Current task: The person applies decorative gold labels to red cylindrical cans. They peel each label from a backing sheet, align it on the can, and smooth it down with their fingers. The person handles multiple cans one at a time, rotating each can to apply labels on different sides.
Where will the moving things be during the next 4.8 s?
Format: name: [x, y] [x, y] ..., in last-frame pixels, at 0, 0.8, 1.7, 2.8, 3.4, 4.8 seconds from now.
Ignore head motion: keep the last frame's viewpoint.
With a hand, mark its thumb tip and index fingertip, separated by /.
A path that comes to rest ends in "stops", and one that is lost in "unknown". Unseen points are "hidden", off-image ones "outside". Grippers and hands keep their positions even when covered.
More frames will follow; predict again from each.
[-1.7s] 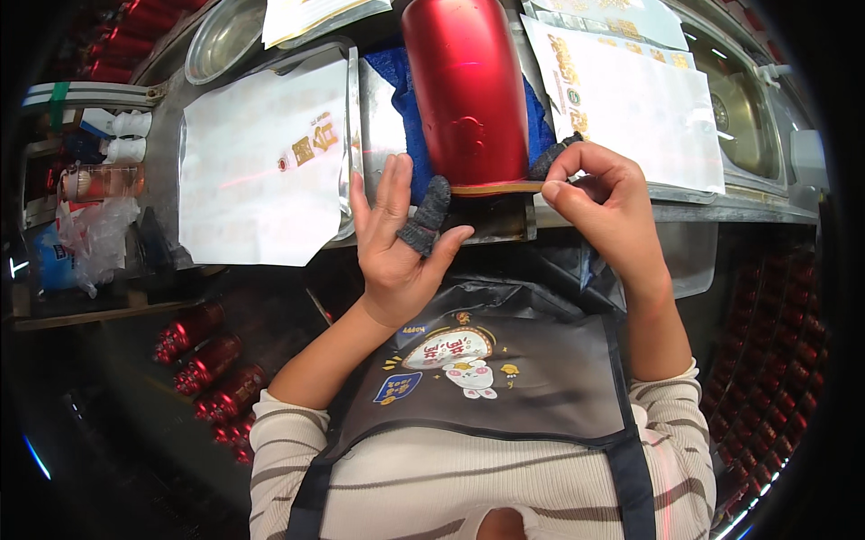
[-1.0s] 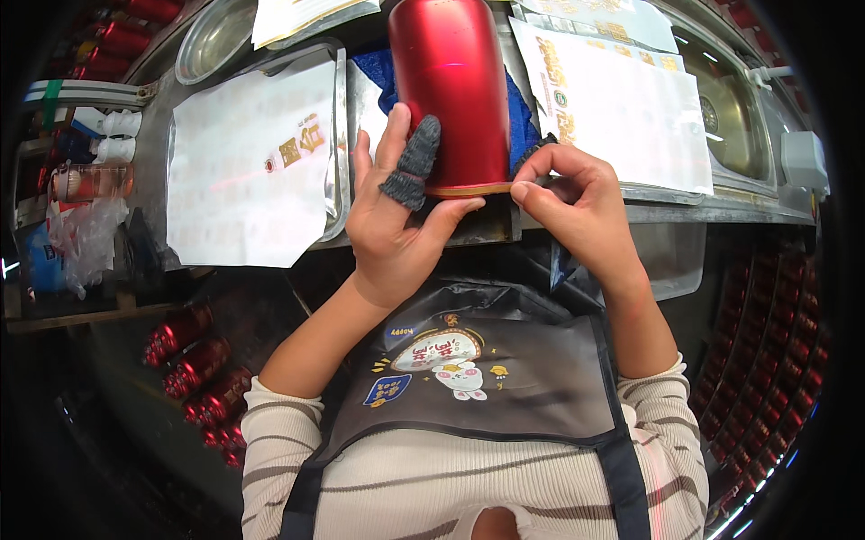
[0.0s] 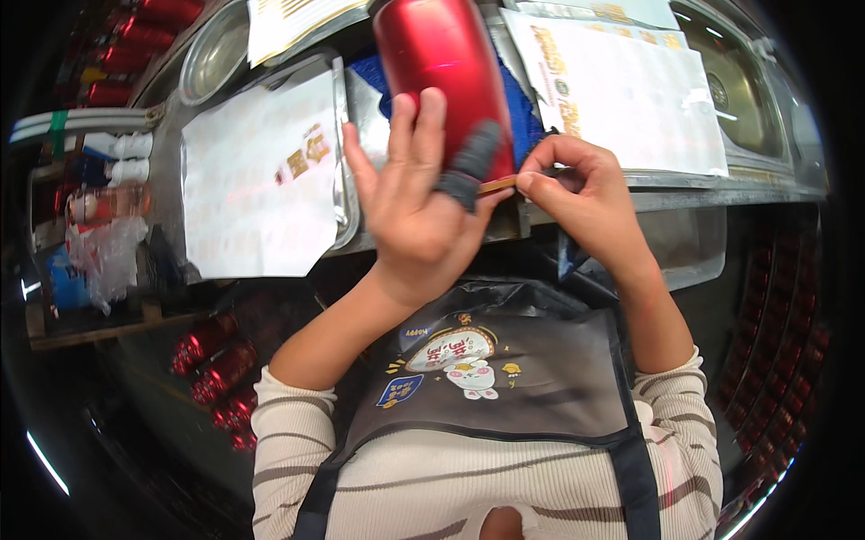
red cylindrical bottle: [443, 84] [433, 99] [421, 100] [418, 95] stops
thin gold strip label: [495, 185] [482, 190] [464, 195] [463, 187] [466, 182] [440, 186]
dark blue squeegee card: [568, 251] hidden hidden hidden hidden [482, 255]
left hand: [482, 191]/[476, 154] [441, 234]/[421, 199] [397, 198]/[385, 161] [428, 240]/[411, 205] unknown
right hand: [521, 178]/[525, 183] [460, 195]/[510, 149] [438, 202]/[491, 144] [455, 182]/[485, 146] [447, 181]/[479, 142] [453, 170]/[477, 145]

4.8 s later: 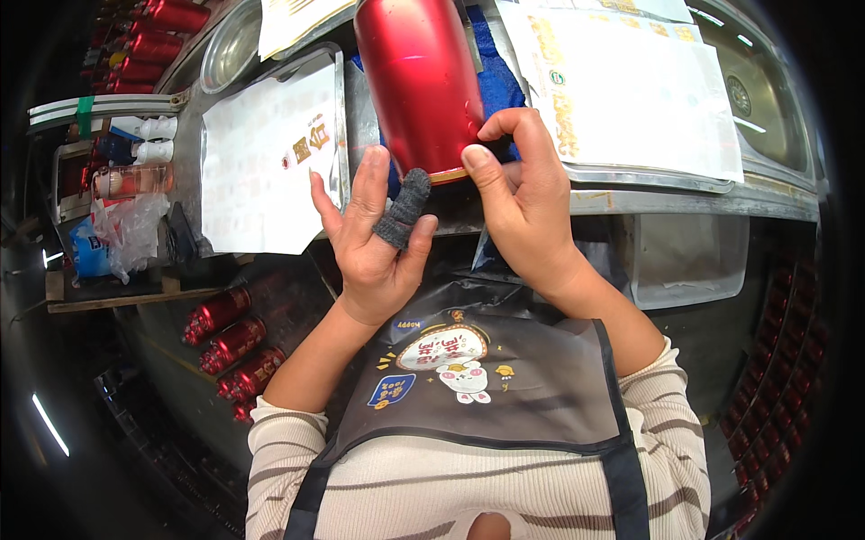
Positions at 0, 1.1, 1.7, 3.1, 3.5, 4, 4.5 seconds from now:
red cylindrical bottle: [422, 81] [422, 75] [430, 79] [444, 105] [445, 102] [444, 97] [447, 84]
thin gold strip label: [447, 175] [447, 169] [460, 170] [471, 218] [472, 218] [469, 209] [475, 199]
square gold label with script: hidden hidden hidden [676, 12] [686, 23] [693, 20] [658, 21]
dark blue squeegee card: [484, 250] [509, 250] hidden [705, 70] [711, 55] [715, 54] [744, 112]
left hand: [428, 218]/[415, 185] [458, 201]/[453, 184] [446, 170]/[416, 105] [477, 205]/[381, 115] [475, 203]/[379, 111] [477, 197]/[380, 102] [487, 191]/[380, 82]
right hand: [459, 159]/[486, 135] [500, 152]/[500, 135] [503, 211]/[496, 184] [688, 18]/[684, 14] [694, 20]/[703, 28] [703, 17]/[712, 26] [733, 76]/[736, 84]

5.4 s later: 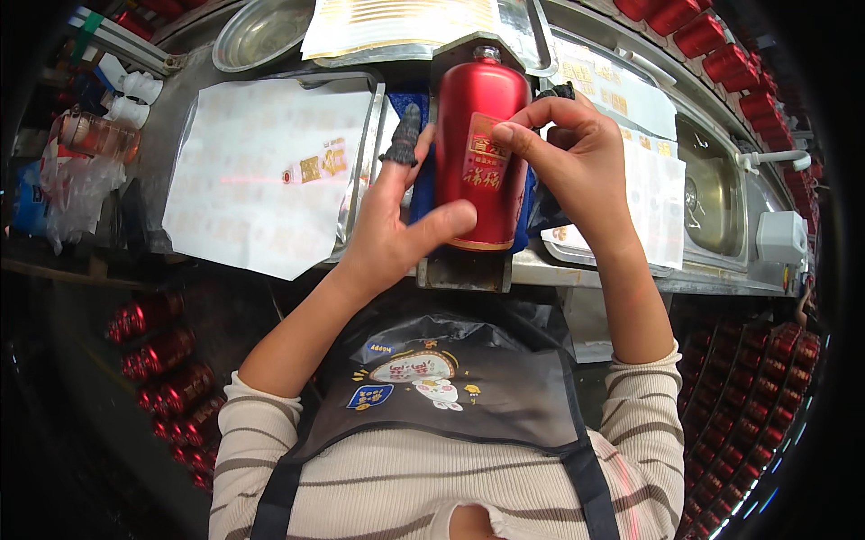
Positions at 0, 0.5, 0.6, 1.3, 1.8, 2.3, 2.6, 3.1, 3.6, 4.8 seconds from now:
square gold label with script: [484, 153] [485, 138] [484, 135] [489, 134] [489, 132] [489, 132] [489, 134] [490, 134] [494, 139] [485, 136]
dark blue squeegee card: [543, 209] [539, 199] [536, 196] [529, 220] [526, 218] [527, 225] [554, 225] [570, 213] [552, 148] [556, 90]
left hand: [475, 213]/[439, 135] [483, 157]/[460, 132] [484, 154]/[462, 134] [475, 149]/[459, 134] [473, 132]/[464, 129] [468, 132]/[462, 120] [432, 128]/[437, 112] [458, 143]/[444, 114] [476, 161]/[450, 115] [426, 141]/[442, 116]
right hand: [503, 133]/[515, 134] [497, 122]/[513, 124] [500, 115]/[515, 115] [498, 139]/[530, 124] [500, 134]/[529, 122] [507, 134]/[530, 119] [538, 136]/[536, 117] [557, 131]/[553, 128] [540, 145]/[561, 108] [514, 160]/[514, 150]

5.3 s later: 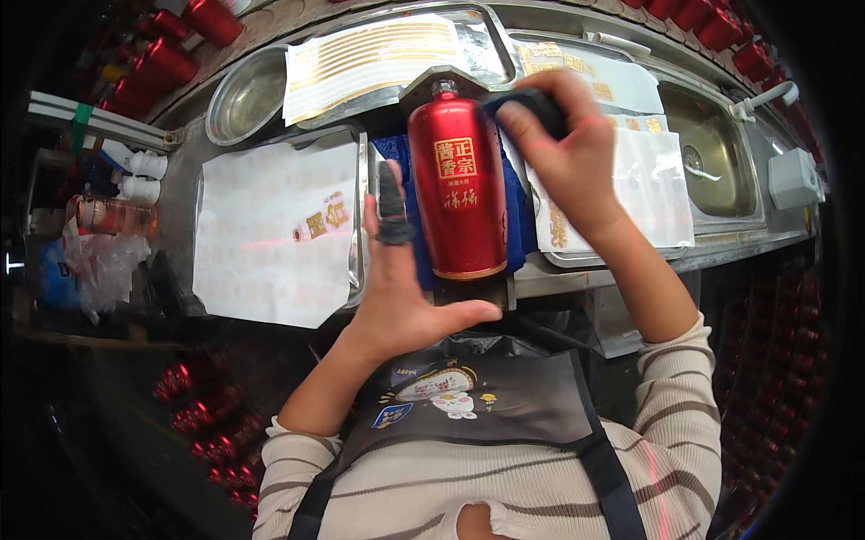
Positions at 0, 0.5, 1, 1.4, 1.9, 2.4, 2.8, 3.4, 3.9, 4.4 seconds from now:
large gold two-character label: [322, 220] [322, 220] [322, 220] [313, 208] [311, 207] [246, 172] [237, 168] [264, 200] [445, 188] [454, 172]
dark blue squeegee card: [524, 113] [549, 262] [563, 256] [564, 254] [579, 252] [570, 273] [550, 291] [531, 263] [542, 267] [513, 256]
left hand: [479, 293]/[407, 172] [496, 286]/[446, 170] [361, 237]/[331, 210] [281, 202]/[242, 194] [276, 192]/[225, 172] [224, 157]/[222, 152] [214, 155]/[208, 147] [240, 195]/[228, 175] [437, 127]/[432, 96] [449, 110]/[446, 87]
right hand: [506, 134]/[514, 112] [524, 206]/[525, 188] [538, 203]/[541, 181] [539, 198]/[540, 179] [558, 199]/[558, 180] [549, 221]/[550, 198] [515, 271]/[528, 227] [508, 264]/[513, 188] [516, 199]/[514, 158] [476, 190]/[504, 144]

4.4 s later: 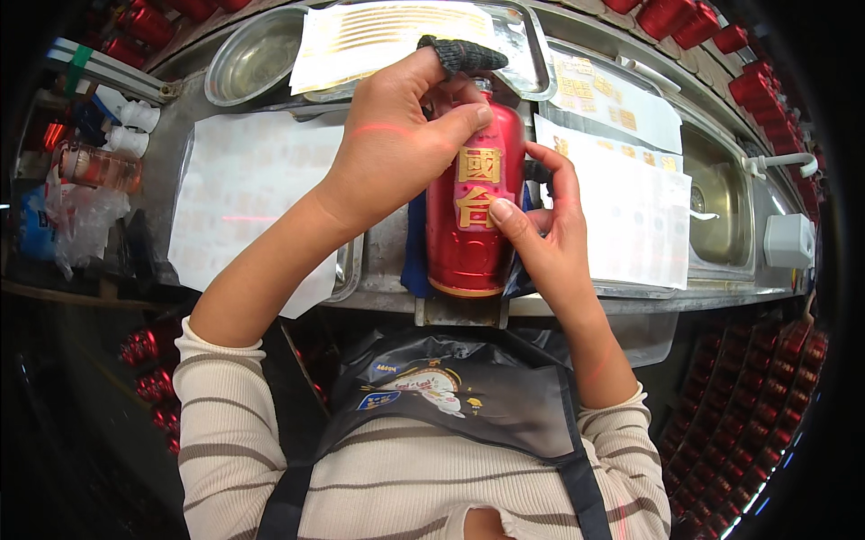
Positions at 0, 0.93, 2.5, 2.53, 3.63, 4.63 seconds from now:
dark blue squeegee card: [518, 274] [516, 264] [534, 233] [535, 229] [531, 215] [535, 278]
left hand: [482, 110]/[483, 85] [485, 212]/[448, 176] [472, 151]/[446, 120] [470, 140]/[447, 115] [476, 109]/[458, 102] [479, 199]/[438, 179]
right hand: [493, 201]/[525, 154] [491, 198]/[490, 124] [500, 142]/[519, 106] [501, 135]/[518, 102] [500, 124]/[506, 100] [510, 193]/[532, 136]

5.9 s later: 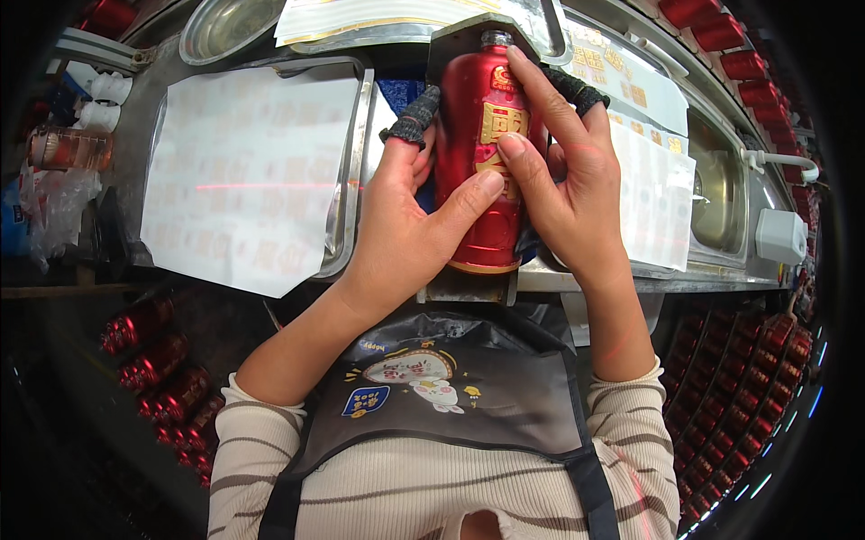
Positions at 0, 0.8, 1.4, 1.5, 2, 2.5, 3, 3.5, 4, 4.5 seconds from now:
dark blue squeegee card: [530, 240] [539, 198] [540, 258] [540, 258] [534, 249] [528, 230] [529, 215] [539, 203] [577, 164] [582, 84]
left hand: [498, 178]/[454, 121] [506, 97]/[466, 70] [487, 165]/[449, 127] [487, 164]/[451, 127] [496, 144]/[459, 117] [470, 107]/[455, 95] [487, 106]/[460, 93] [486, 81]/[453, 83] [511, 78]/[470, 73] [489, 108]/[457, 81]
right hand: [506, 141]/[519, 63] [519, 95]/[531, 62] [524, 166]/[540, 116] [530, 164]/[541, 117] [519, 148]/[541, 114] [514, 126]/[540, 104] [515, 112]/[541, 102] [521, 99]/[544, 94] [597, 94]/[564, 96] [565, 64]/[577, 50]

